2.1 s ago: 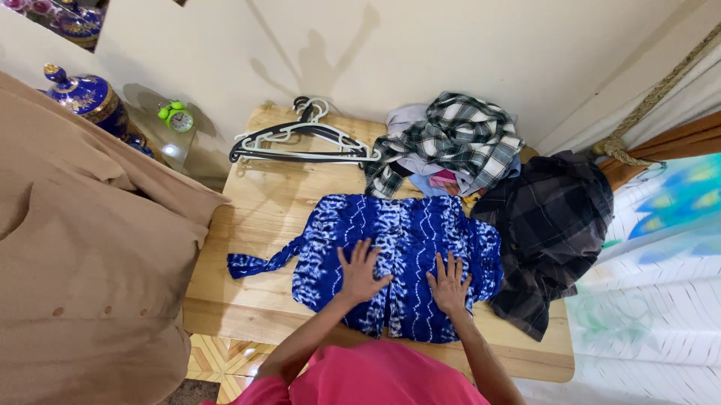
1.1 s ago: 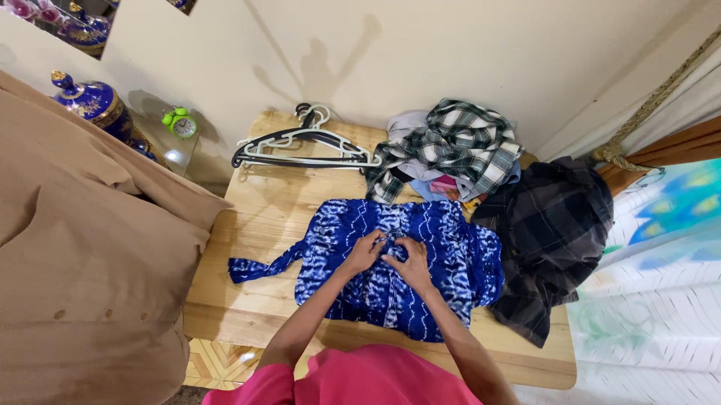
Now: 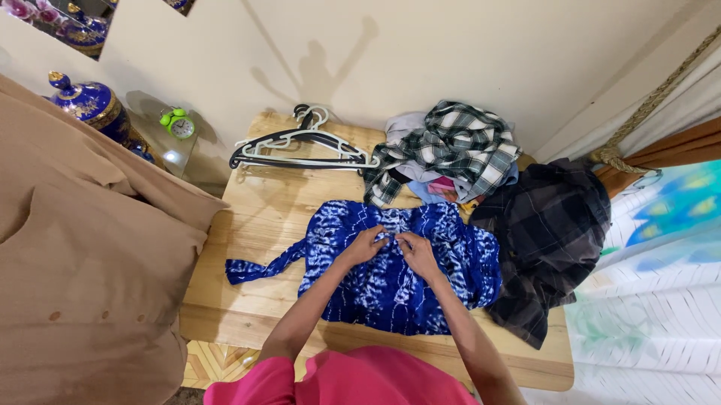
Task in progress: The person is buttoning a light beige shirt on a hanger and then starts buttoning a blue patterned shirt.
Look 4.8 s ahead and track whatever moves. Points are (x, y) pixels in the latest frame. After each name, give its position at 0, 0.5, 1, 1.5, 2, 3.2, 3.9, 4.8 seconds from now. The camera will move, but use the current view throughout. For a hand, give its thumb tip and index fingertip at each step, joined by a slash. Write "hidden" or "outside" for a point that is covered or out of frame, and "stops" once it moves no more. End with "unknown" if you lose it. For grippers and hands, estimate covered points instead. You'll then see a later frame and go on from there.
left hand: (389, 241)/(385, 233) (391, 236)/(387, 234) (390, 234)/(389, 235) (392, 234)/(388, 236) (375, 226)/(372, 227) (390, 239)/(394, 221) (392, 231)/(391, 223) (377, 218)/(374, 214)
right hand: (400, 240)/(396, 236) (398, 243)/(396, 238) (397, 242)/(395, 237) (397, 241)/(396, 236) (411, 241)/(410, 237) (396, 239)/(399, 237) (401, 235)/(400, 232) (410, 235)/(412, 232)

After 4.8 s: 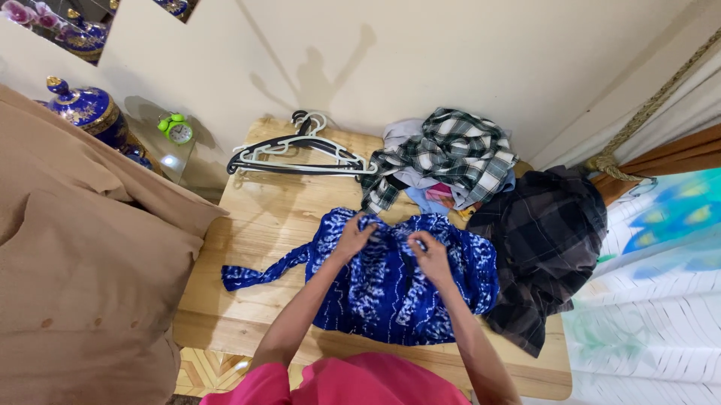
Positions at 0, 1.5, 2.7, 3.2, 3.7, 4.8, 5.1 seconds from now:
left hand: (376, 225)/(372, 220) (390, 234)/(388, 231) (356, 221)/(355, 210) (381, 252)/(376, 227) (384, 247)/(382, 238) (392, 239)/(394, 242) (391, 239)/(394, 239)
right hand: (409, 241)/(411, 238) (399, 240)/(398, 235) (438, 248)/(438, 241) (408, 254)/(414, 230) (400, 248)/(407, 228) (402, 243)/(400, 238) (402, 244)/(400, 239)

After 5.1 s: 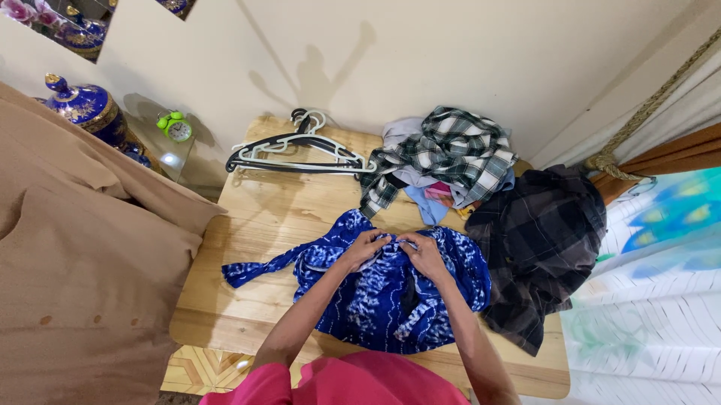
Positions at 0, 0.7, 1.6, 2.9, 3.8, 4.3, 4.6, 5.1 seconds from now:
blue and white patterned shirt: (385, 283) (387, 285) (376, 287) (376, 285) (376, 285) (375, 284) (376, 285) (377, 269)
left hand: (390, 239)/(393, 239) (390, 237)/(394, 236) (352, 264)/(356, 257) (383, 246)/(381, 251) (386, 246)/(384, 247) (389, 248)/(385, 248) (388, 246)/(382, 247) (327, 230)/(321, 232)
right hand: (401, 244)/(398, 239) (399, 245)/(398, 239) (431, 286)/(433, 267) (390, 258)/(391, 245) (395, 251)/(397, 247) (395, 251)/(397, 247) (394, 253)/(396, 250) (464, 251)/(465, 245)

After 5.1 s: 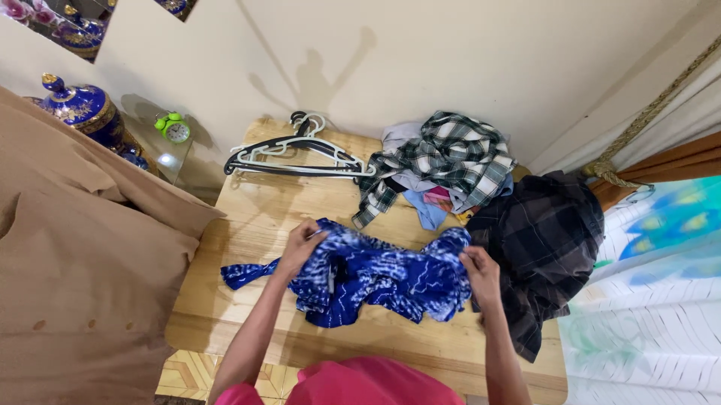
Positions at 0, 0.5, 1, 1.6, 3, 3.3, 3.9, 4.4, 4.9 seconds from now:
blue and white patterned shirt: (375, 273) (379, 284) (380, 281) (383, 277) (435, 301) (387, 281) (375, 282) stops
left hand: (326, 234)/(320, 235) (276, 270)/(272, 266) (288, 271)/(283, 266) (294, 251)/(283, 246) (244, 234)/(252, 188) (308, 199)/(294, 181) (330, 272)/(326, 248) (313, 215)/(305, 209) (323, 178)/(323, 167)
right hand: (462, 255)/(463, 250) (504, 299)/(509, 296) (429, 258)/(434, 245) (439, 246)/(446, 243) (653, 263)/(643, 230) (488, 234)/(496, 217) (441, 266)/(452, 248) stops

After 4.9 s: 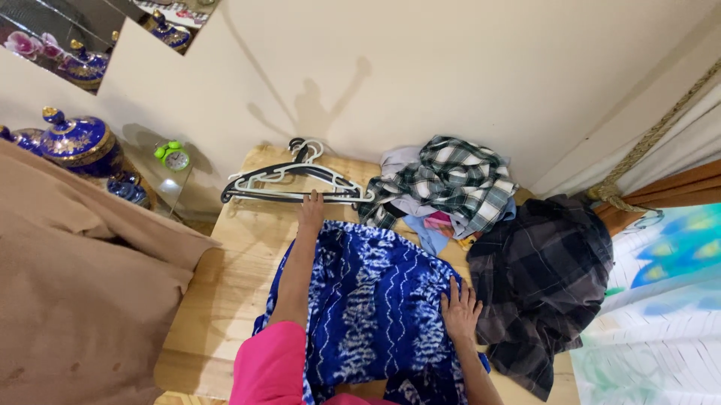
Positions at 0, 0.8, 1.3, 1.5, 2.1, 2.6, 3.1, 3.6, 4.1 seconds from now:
blue and white patterned shirt: (372, 308) (372, 308) (372, 308) (372, 308) (365, 318) (372, 324) (365, 316) (362, 318) (363, 327)
white plastic hanger: (304, 181) (299, 181) (324, 200) (369, 278) (363, 307) (371, 309) (370, 307) (407, 274) (370, 270)
left hand: (320, 205)/(320, 193) (313, 200)/(314, 197) (321, 212)/(328, 203) (365, 295)/(368, 291) (318, 250)/(305, 243) (297, 242)/(292, 245) (283, 218)/(281, 219) (294, 214)/(293, 215) (335, 284)/(336, 286)
right hand: (442, 294)/(454, 276) (441, 295)/(453, 277) (444, 296)/(455, 277) (445, 297)/(456, 279) (420, 297)/(429, 287) (435, 310)/(438, 310) (440, 325)/(436, 312) (473, 305)/(471, 289) (424, 297)/(422, 288)

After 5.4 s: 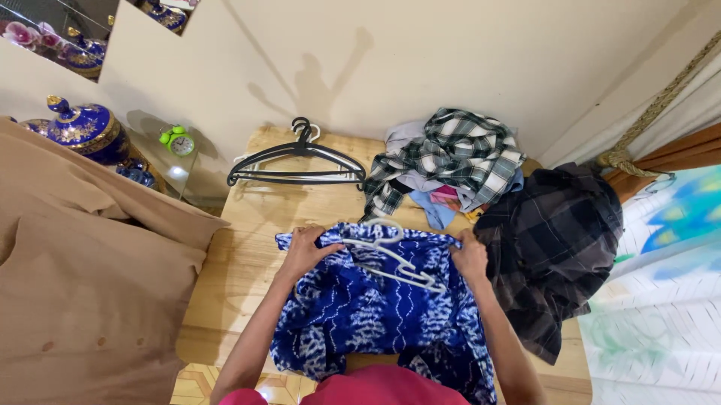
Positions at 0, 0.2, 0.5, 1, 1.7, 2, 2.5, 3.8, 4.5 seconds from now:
blue and white patterned shirt: (383, 301) (383, 298) (388, 295) (383, 295) (383, 296) (382, 287) (372, 287) (383, 278) (388, 263)
white plastic hanger: (380, 256) (376, 244) (383, 236) (384, 239) (399, 238) (403, 230) (403, 230) (400, 209) (400, 209)
left hand: (342, 248)/(328, 234) (339, 235)/(319, 231) (344, 222)/(324, 223) (354, 225)/(338, 224) (350, 213)/(349, 209) (317, 227)/(317, 230) (276, 233)/(283, 234) (382, 241)/(375, 240) (382, 168)/(379, 166)
right hand: (450, 247)/(459, 240) (459, 244)/(471, 232) (476, 237)/(485, 238) (456, 255)/(459, 244) (453, 260)/(460, 252) (460, 252)/(469, 244) (456, 247)/(465, 236) (412, 264)/(417, 263) (444, 195)/(450, 195)

